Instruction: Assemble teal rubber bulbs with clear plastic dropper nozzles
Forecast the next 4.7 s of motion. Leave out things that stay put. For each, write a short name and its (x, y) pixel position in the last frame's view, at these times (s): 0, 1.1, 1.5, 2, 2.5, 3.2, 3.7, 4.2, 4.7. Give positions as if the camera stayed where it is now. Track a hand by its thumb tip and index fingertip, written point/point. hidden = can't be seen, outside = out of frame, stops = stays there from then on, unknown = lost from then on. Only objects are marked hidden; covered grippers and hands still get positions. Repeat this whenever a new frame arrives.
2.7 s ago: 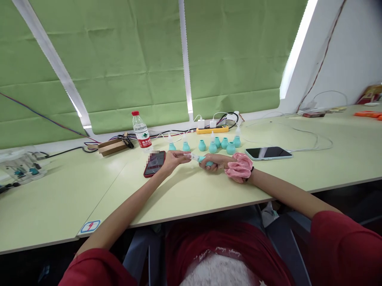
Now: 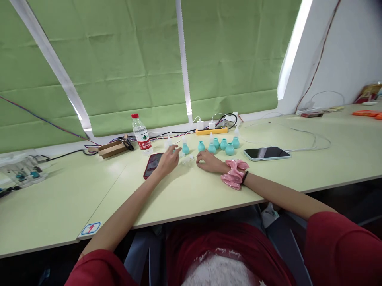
left hand: (177, 154)/(182, 148) (187, 164)/(193, 164) (192, 165)/(191, 168) (190, 167)/(191, 163) (190, 166)/(193, 162) (190, 166)/(192, 162) (192, 165)/(192, 158) (195, 165)/(194, 160) (195, 167)/(195, 160)

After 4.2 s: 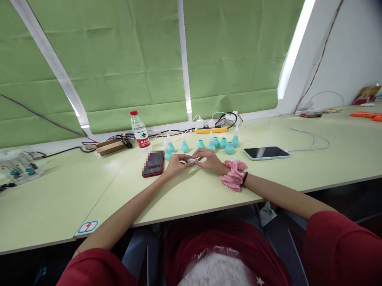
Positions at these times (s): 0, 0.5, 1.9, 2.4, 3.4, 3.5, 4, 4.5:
teal rubber bulb: (230, 149) (230, 149) (230, 149) (228, 148) (199, 152) (199, 154) (202, 157) (203, 157)
right hand: (195, 162)/(191, 160) (195, 162)/(191, 162) (194, 163)/(190, 158) (226, 149)/(237, 148) (196, 156)/(203, 155) (198, 159)/(203, 154) (202, 161)/(199, 157) (202, 161)/(200, 158)

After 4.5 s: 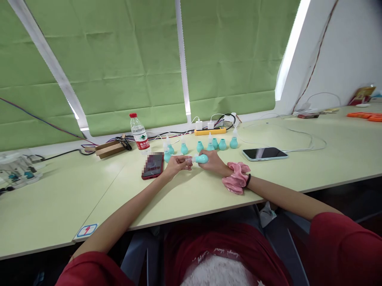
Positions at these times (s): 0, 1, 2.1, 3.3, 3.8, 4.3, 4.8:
teal rubber bulb: (202, 159) hidden (205, 154) (203, 161) (202, 158) (204, 162) (212, 147)
clear plastic dropper nozzle: (190, 160) (194, 159) (196, 153) (193, 160) (191, 157) (193, 157) (201, 151)
left hand: (192, 162)/(193, 159) (195, 165)/(196, 153) (192, 166)/(193, 165) (188, 156)/(191, 159) (187, 154)/(191, 157) (188, 152)/(194, 154) (187, 166)/(192, 164)

